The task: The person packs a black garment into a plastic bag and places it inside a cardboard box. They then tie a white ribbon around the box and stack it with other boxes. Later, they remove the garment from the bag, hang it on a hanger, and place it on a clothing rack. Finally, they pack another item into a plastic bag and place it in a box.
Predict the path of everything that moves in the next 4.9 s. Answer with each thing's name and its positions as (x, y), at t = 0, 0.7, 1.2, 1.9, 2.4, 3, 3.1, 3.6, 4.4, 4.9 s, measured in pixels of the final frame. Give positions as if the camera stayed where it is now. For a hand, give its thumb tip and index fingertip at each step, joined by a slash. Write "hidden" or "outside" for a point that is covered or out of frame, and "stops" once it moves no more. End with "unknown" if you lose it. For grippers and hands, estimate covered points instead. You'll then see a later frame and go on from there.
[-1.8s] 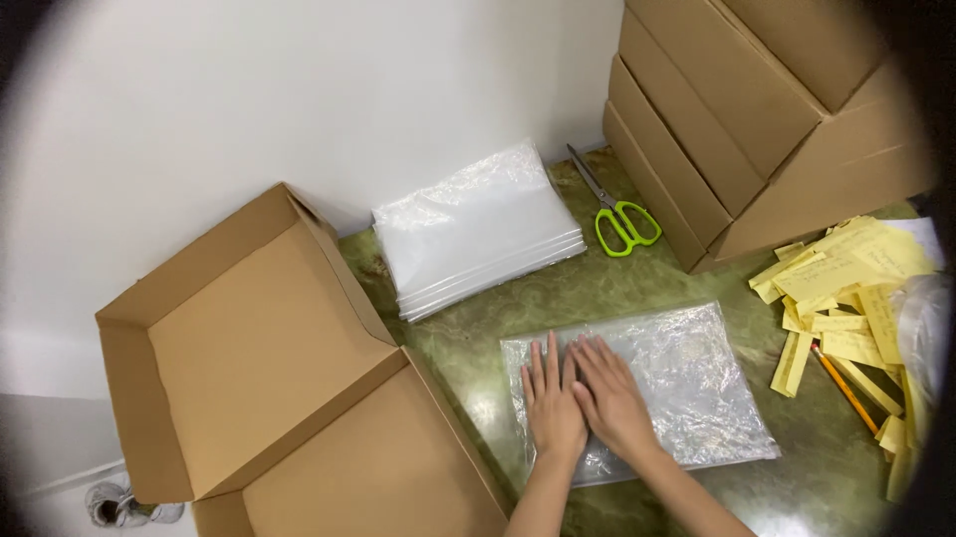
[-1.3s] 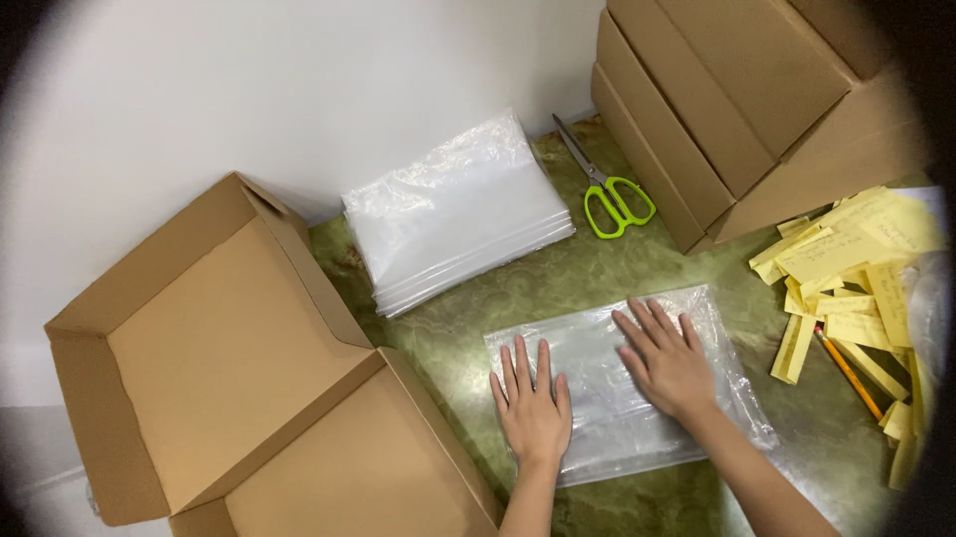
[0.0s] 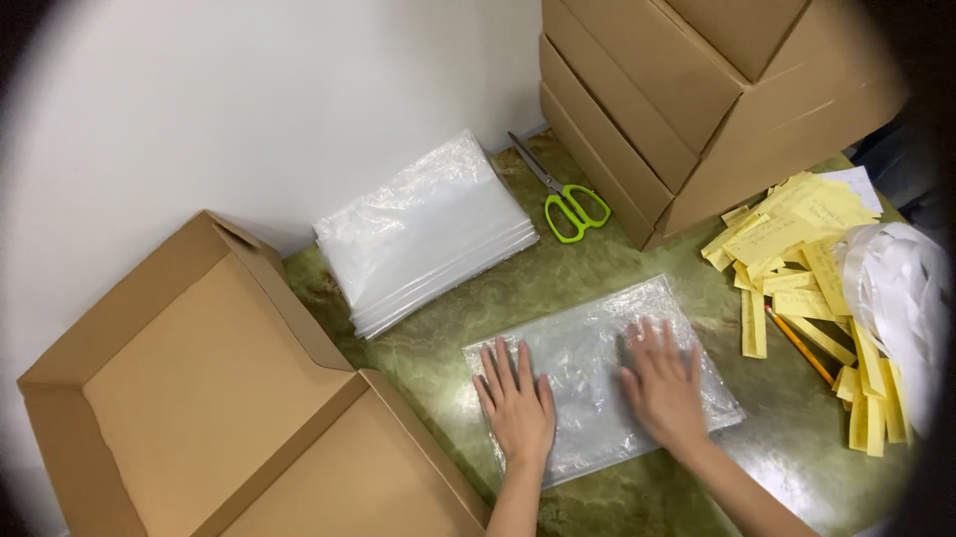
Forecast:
clear plastic bag: (603, 379) (592, 373) (593, 394) (601, 386) (600, 387) (561, 414) (557, 371) (430, 184) (406, 225) (407, 240)
left hand: (541, 375)/(520, 340) (535, 373)/(509, 340) (495, 390)/(455, 383) (505, 382)/(480, 369) (505, 378)/(508, 378) (516, 343)/(510, 340) (471, 290)/(461, 261) (364, 317)/(346, 318) (362, 313)/(369, 309) (374, 395)/(369, 371)
right hand: (619, 373)/(626, 328) (646, 322)/(646, 285) (697, 335)/(701, 308) (678, 376)/(698, 328) (677, 376)/(712, 335) (592, 362)/(588, 350) (581, 322)/(574, 304) (485, 195)/(489, 187) (462, 250)/(467, 253) (468, 320)/(468, 308)

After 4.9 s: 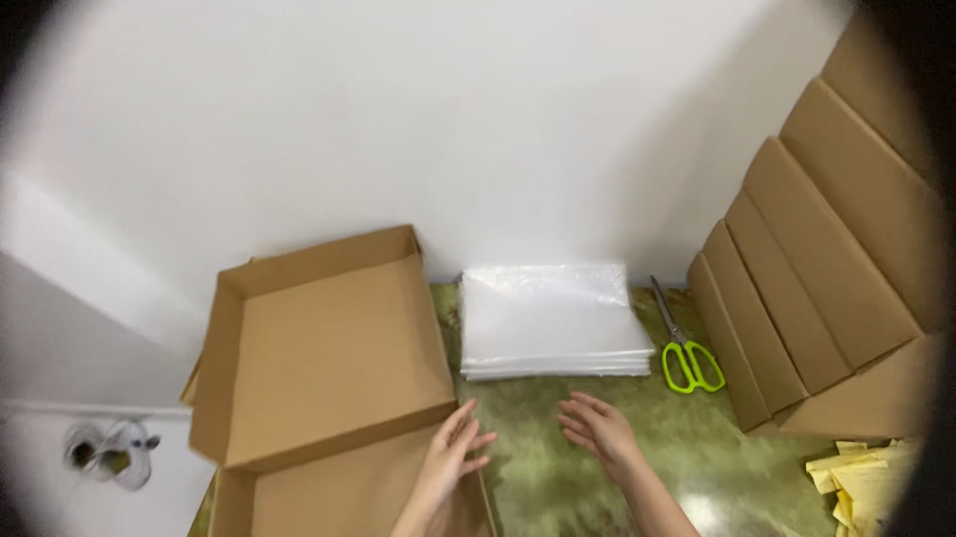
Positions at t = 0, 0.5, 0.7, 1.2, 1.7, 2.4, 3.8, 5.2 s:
brown cardboard mailer box: (336, 410) (336, 410) (336, 410) (391, 417) (394, 434) outside outside (623, 475)
left hand: (475, 422)/(472, 400) (186, 464)/(199, 447) (168, 434)/(178, 423) (213, 403)/(220, 406) (150, 483)/(160, 434) outside outside (377, 423)/(417, 372)
right hand: (572, 404)/(570, 395) (472, 378)/(470, 379) (440, 342)/(449, 337) (434, 340)/(444, 363) (461, 434)/(475, 439) outside outside outside

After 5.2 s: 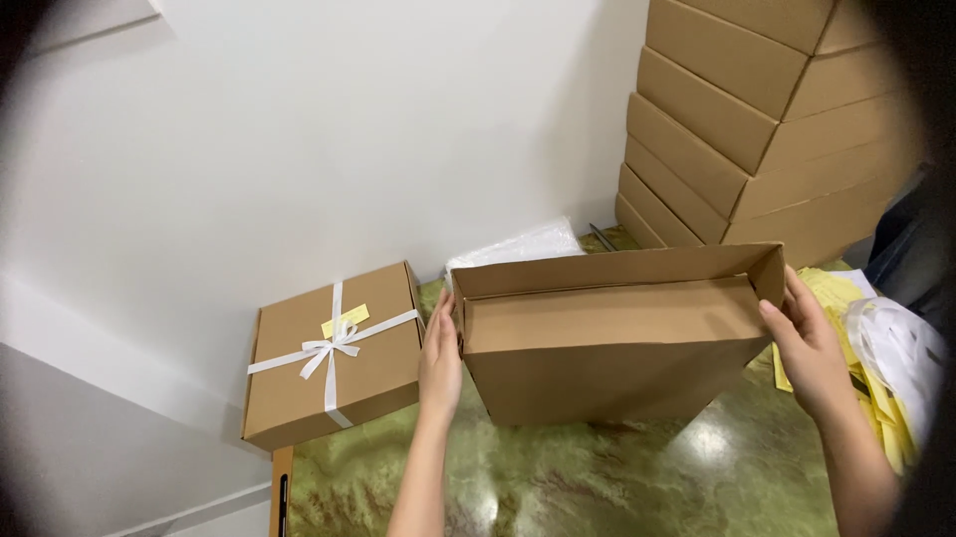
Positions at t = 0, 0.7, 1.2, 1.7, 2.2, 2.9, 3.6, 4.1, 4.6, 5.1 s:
brown cardboard mailer box: (612, 340) (613, 346) (609, 351) (590, 259) outside outside outside outside outside hidden
left hand: (443, 314)/(453, 292) (469, 303)/(481, 302) (484, 326)/(460, 297) (445, 314)/(405, 280) outside outside outside outside (645, 305)/(625, 286) (507, 413)/(503, 407)
right hand: (764, 304)/(769, 258) (764, 284)/(745, 279) (751, 317)/(762, 297) (774, 287)/(848, 226) outside outside outside outside (810, 187)/(848, 176) (623, 350)/(617, 353)

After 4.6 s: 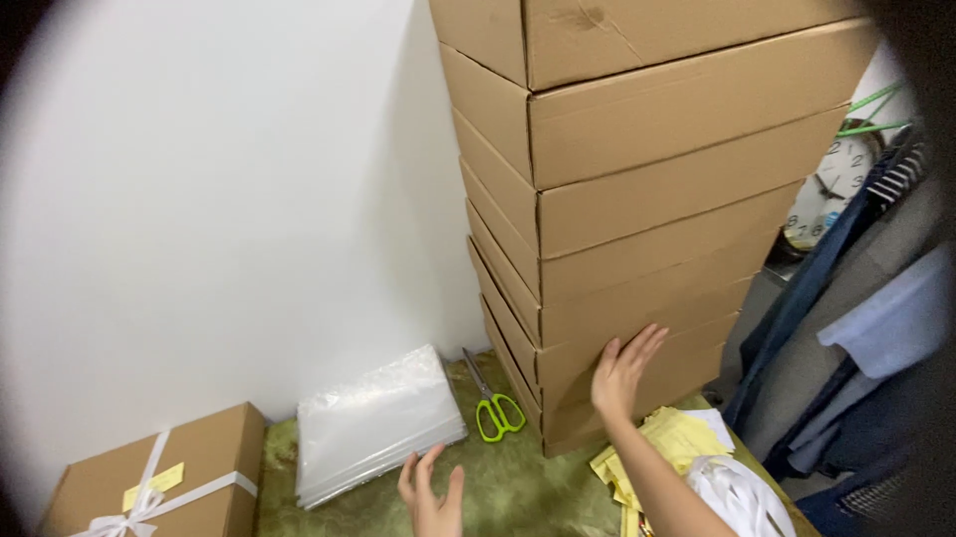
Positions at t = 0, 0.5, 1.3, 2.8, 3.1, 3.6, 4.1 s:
brown cardboard mailer box: (157, 480) (157, 480) (182, 514) outside stops
yellow paper note: (152, 485) (152, 485) (152, 485) outside outside outside (653, 443)
left hand: (459, 472)/(441, 447) outside outside outside outside outside (641, 457)/(642, 447)
right hand: (617, 339)/(657, 325) (446, 521)/(454, 515) (262, 527)/(285, 508) outside outside outside outside

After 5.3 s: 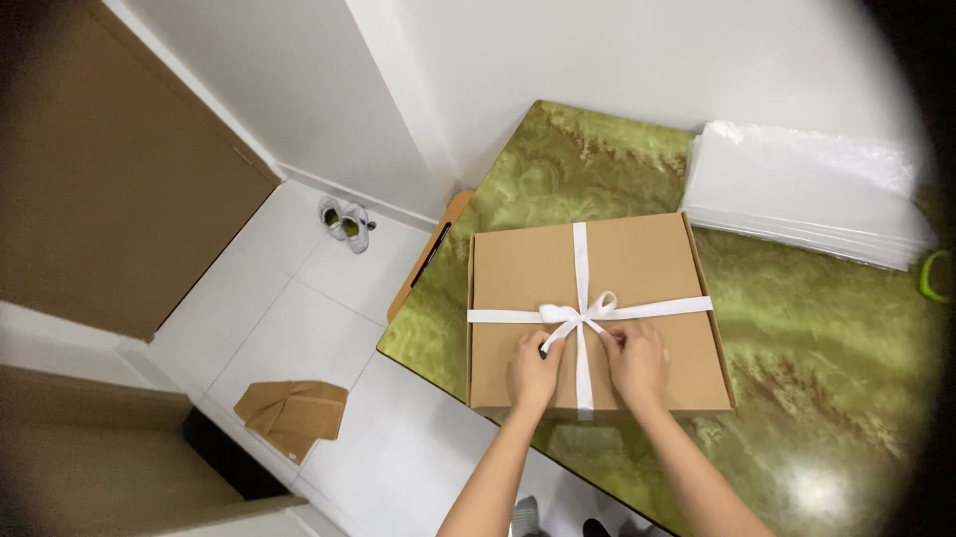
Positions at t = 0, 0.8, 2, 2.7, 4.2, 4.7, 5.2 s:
brown cardboard mailer box: (595, 316) (595, 316) (595, 316) (620, 335) (691, 404) (769, 397) (690, 248)
white ribbon: (581, 315) (599, 309) (628, 312) (609, 320) (591, 302) (517, 270) (550, 318)
left hand: (562, 341)/(554, 348) (492, 349)/(492, 339) (600, 279)/(604, 275) (484, 153)/(472, 134) (598, 265)/(596, 269) (479, 257)/(476, 251) (569, 329)/(566, 318)
right hand: (601, 333)/(611, 336) (571, 375)/(583, 376) (843, 397)/(867, 386) (726, 354)/(769, 367) (811, 443)/(799, 442) outside (797, 315)/(783, 312)

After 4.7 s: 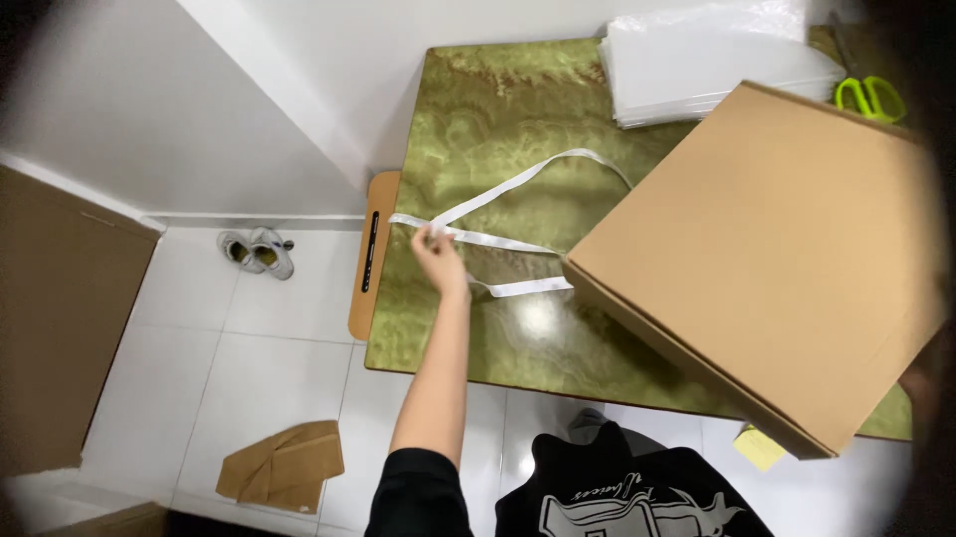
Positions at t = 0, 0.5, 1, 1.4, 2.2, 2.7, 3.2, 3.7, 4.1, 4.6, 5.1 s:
brown cardboard mailer box: (769, 261) (664, 139) (518, 159) (485, 204) (513, 252) stops
white ribbon: (475, 231) (518, 266) (494, 391) (452, 436) (392, 525) outside outside outside outside outside outside
left hand: (439, 231)/(433, 226) (557, 270)/(548, 260) (452, 408)/(455, 435) (416, 460)/(428, 480) (402, 530)/(399, 497) outside outside outside outside (452, 502)/(473, 447) outside/(760, 517)
right hand: outside/(950, 259) (798, 170)/(770, 175) (570, 178)/(584, 198) (544, 254)/(569, 272) (400, 480)/(432, 514) outside outside outside outside outside outside

